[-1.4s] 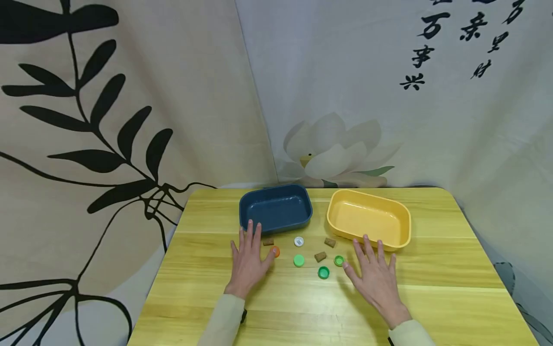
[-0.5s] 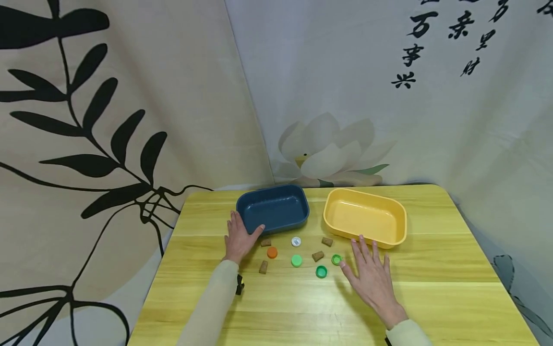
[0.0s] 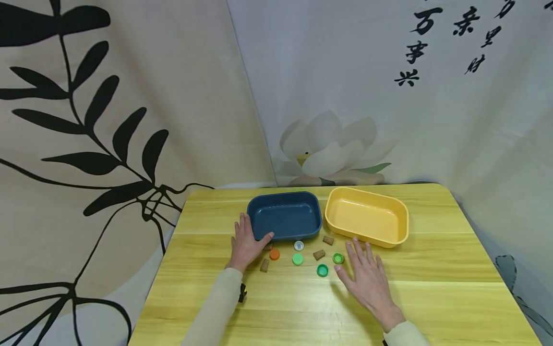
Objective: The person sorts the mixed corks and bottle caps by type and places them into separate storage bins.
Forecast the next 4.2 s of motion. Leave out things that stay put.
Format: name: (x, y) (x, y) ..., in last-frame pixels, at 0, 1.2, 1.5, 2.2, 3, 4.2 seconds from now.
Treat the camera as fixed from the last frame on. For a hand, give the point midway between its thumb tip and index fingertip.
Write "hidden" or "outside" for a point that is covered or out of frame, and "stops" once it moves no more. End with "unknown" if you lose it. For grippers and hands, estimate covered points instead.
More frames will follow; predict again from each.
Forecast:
dark green bottle cap: (322, 270) (322, 272) (318, 260) (299, 228) stops
right hand: (337, 254) (317, 273) (314, 261) (294, 230) (294, 219) (296, 259)

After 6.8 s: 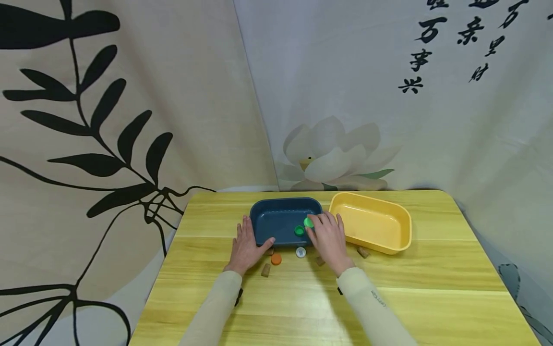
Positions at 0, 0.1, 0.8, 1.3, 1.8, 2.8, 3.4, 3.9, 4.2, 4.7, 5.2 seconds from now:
lime green bottle cap: (341, 263) (341, 263) (341, 263) (341, 263) (341, 263) (340, 267) (339, 270) (332, 258) (329, 255) (318, 240) (309, 232)
right hand: (301, 222) (301, 221) (309, 225) (324, 244) (328, 262) (334, 267) (335, 270) (327, 258) (323, 254) (312, 242) (303, 232)

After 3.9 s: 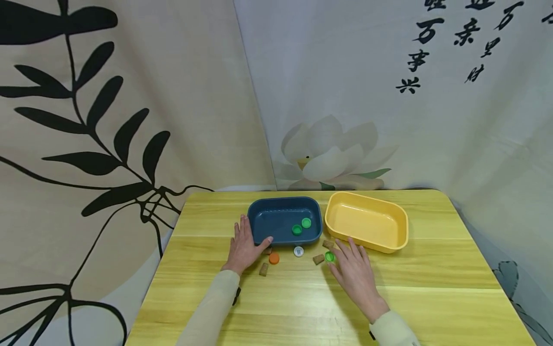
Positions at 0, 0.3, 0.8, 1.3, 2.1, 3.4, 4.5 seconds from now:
lime green bottle cap: (330, 257) (327, 254) (316, 239) (307, 231) stops
right hand: (324, 257) (321, 253) (310, 241) (301, 231) (309, 236) unknown

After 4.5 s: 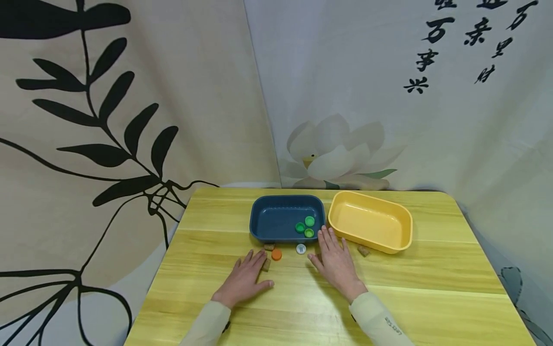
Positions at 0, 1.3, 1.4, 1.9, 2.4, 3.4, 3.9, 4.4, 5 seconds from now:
brown cork: (266, 265) (267, 270) (267, 270) (269, 271) (283, 264) (332, 236) (342, 231) (341, 235) (340, 238)
left hand: (265, 267) (263, 270) (263, 270) (266, 270) (280, 263) (328, 236) (338, 231) (333, 227) (307, 243)
right hand: (309, 243) (319, 244) (326, 243) (386, 233) (397, 234) (395, 238) unknown

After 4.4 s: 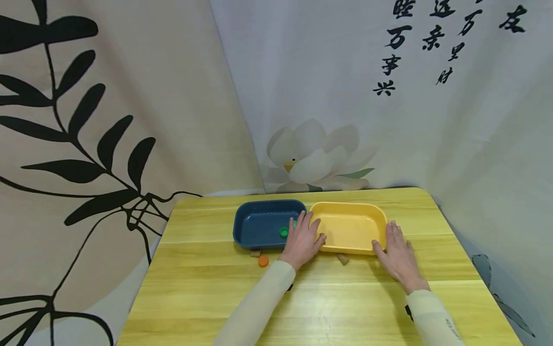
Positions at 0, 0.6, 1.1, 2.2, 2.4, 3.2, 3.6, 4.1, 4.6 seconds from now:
brown cork: (255, 254) (255, 254) hidden (252, 256) (249, 262) (249, 266) (250, 266) (247, 265) (268, 253)
left hand: (317, 228) (292, 246) (262, 260) (253, 262) (245, 261) (242, 269) (245, 266) (244, 265) (262, 253)

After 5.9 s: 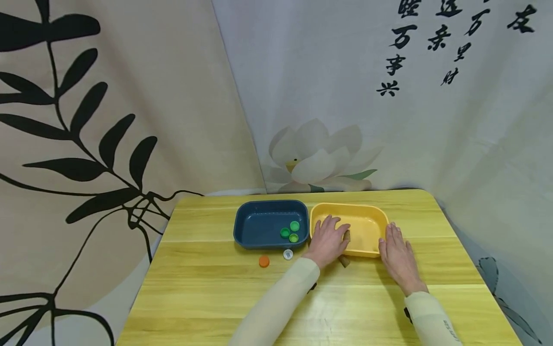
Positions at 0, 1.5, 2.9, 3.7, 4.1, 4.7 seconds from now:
brown cork: hidden hidden hidden (305, 277) (310, 277) (331, 245)
left hand: (344, 233) (312, 275) (306, 279) (300, 277) (307, 276) (326, 245)

